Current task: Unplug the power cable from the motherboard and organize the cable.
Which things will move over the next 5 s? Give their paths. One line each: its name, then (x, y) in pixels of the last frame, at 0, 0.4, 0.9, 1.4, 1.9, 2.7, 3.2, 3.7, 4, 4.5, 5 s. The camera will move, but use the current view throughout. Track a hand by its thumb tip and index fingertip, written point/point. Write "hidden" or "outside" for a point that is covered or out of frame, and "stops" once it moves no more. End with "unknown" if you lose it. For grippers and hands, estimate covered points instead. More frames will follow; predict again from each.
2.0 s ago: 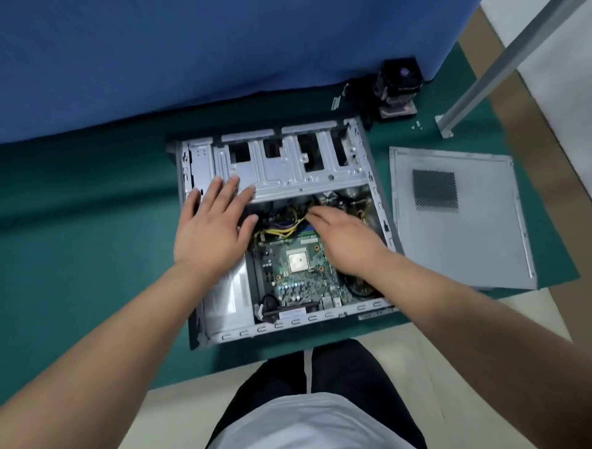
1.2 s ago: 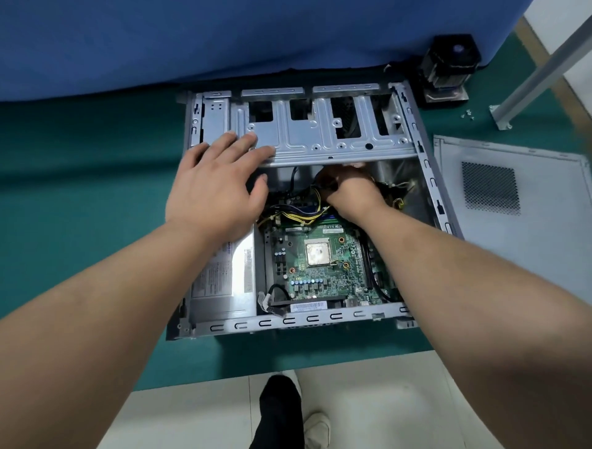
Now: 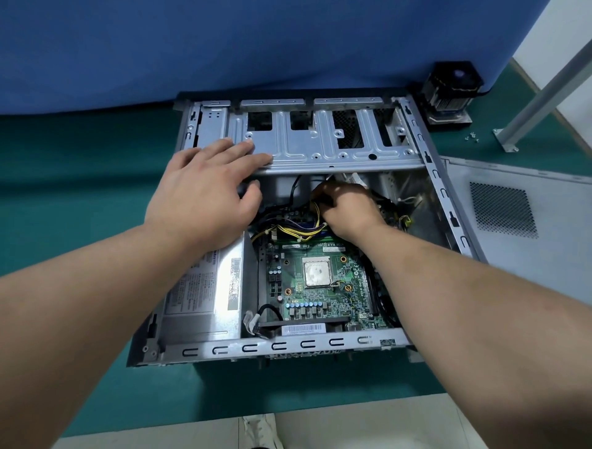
left hand: (253, 179)/(266, 149) (254, 180)/(266, 149) (252, 179)/(266, 150) (250, 180)/(264, 150) (262, 188)/(273, 159) (310, 276)/(339, 265) (299, 276)/(336, 256) stops
right hand: (324, 206)/(310, 195) (324, 206)/(313, 198) (326, 208)/(314, 197) (324, 206)/(315, 193) (353, 205)/(331, 196) (348, 199)/(332, 193) (351, 202)/(335, 192) stops

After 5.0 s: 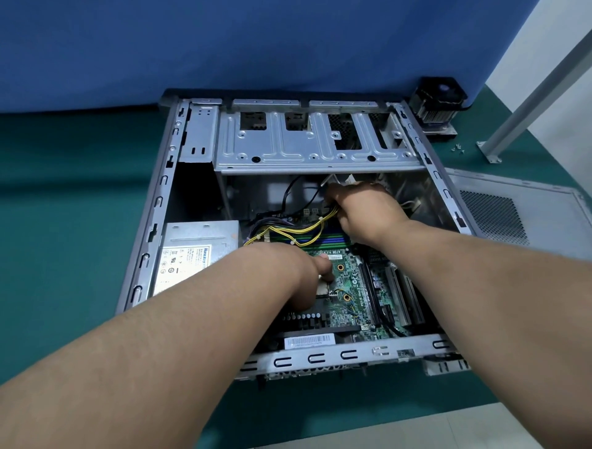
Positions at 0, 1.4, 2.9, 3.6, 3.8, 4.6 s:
yellow and black power cable with white connector: (294, 231) (294, 230) (321, 229) (206, 135) (210, 131) (225, 136)
left hand: (298, 288)/(335, 264) (304, 293)/(334, 267) (284, 243)/(294, 246) (205, 161)/(185, 165) (217, 146)/(193, 151) (221, 174)/(215, 129)
right hand: (345, 209)/(329, 194) (355, 228)/(343, 217) (389, 218)/(412, 237) (387, 214)/(415, 235) (387, 214)/(415, 234) (385, 221)/(410, 238)

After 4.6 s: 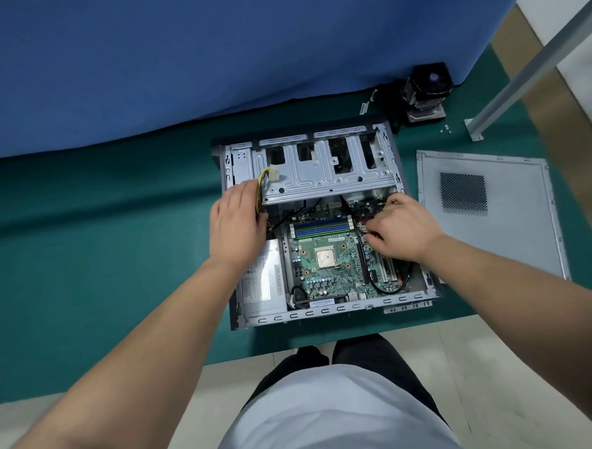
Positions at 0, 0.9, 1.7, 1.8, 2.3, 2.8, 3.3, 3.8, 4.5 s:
black power cable with white label: (290, 214) (282, 222) (282, 222) (282, 221) (290, 220) (293, 217) (283, 222) (278, 227) (298, 240)
left hand: (261, 213)/(252, 182) (256, 217)/(250, 185) (253, 217)/(251, 187) (253, 217)/(251, 187) (255, 217)/(252, 190) (262, 211)/(256, 195) (253, 215)/(256, 203) stops
right hand: (367, 230)/(384, 238) (299, 222)/(293, 216) (293, 219)/(289, 215) (293, 217)/(289, 214) (305, 226)/(307, 227) (313, 243)/(313, 230) (289, 236)/(288, 228) (287, 235)/(280, 220) (306, 242)/(304, 238)

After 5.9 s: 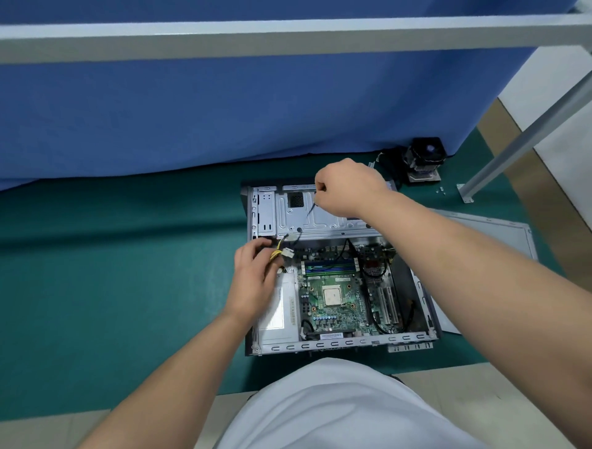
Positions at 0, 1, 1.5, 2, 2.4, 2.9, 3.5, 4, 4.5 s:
yellow and black power cable with white connector: (276, 254) (269, 240) (271, 244) (279, 238) (276, 236) (278, 236) (285, 218) stops
black power cable with white label: (310, 210) (283, 210) (274, 211) (254, 199) (210, 218) (217, 239) (235, 212) stops
left hand: (276, 259)/(277, 255) (272, 244)/(276, 251) (273, 245)/(280, 241) (242, 208)/(255, 194) (203, 211)/(207, 196) (215, 231)/(203, 224) (271, 247)/(280, 224) (274, 244)/(282, 220) (281, 246)/(280, 222)
right hand: (327, 192)/(327, 198) (271, 235)/(279, 250) (268, 232)/(272, 235) (279, 220)/(290, 215) (281, 220)/(279, 220) (291, 218)/(291, 214) (303, 210)/(300, 206) (327, 262)/(326, 262) (328, 283)/(326, 267)

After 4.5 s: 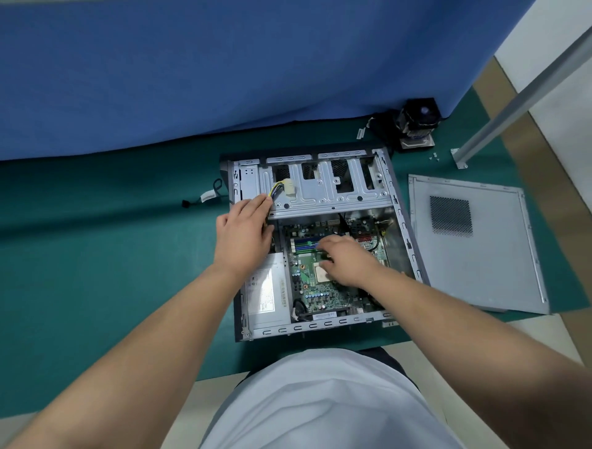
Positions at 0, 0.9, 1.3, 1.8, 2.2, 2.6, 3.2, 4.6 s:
black cable with orange connector: (366, 289) (366, 289) (366, 289) (366, 289) (366, 289) (366, 289) (366, 289) (353, 240)
right hand: (321, 261)/(318, 244) (381, 201)/(371, 198) (374, 202)/(365, 206) (364, 208)/(368, 198) (376, 200)/(372, 196) (383, 195)/(373, 197) (366, 204)/(366, 196) (349, 251)/(351, 247)

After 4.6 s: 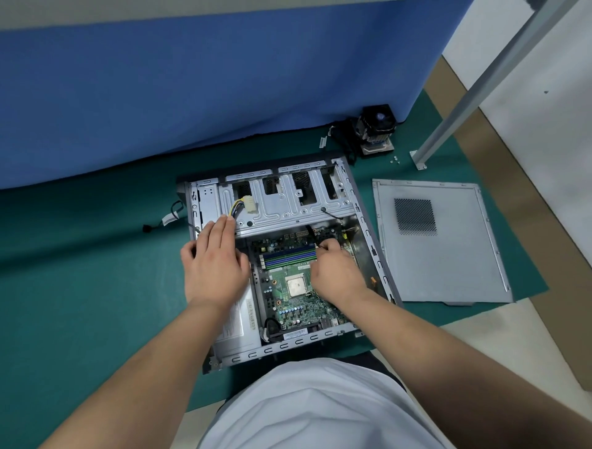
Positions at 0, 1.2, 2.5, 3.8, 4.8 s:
yellow and black power cable with white connector: (232, 210) (234, 210) (233, 211) (227, 229) (227, 229)
black cable with orange connector: (319, 252) (334, 283) hidden (366, 232) (353, 192)
left hand: (237, 252)/(227, 222) (237, 252)/(227, 221) (237, 252)/(228, 220) (323, 252)/(325, 223) (341, 234)/(340, 224)
right hand: (317, 263)/(320, 257) (342, 297)/(338, 286) unknown

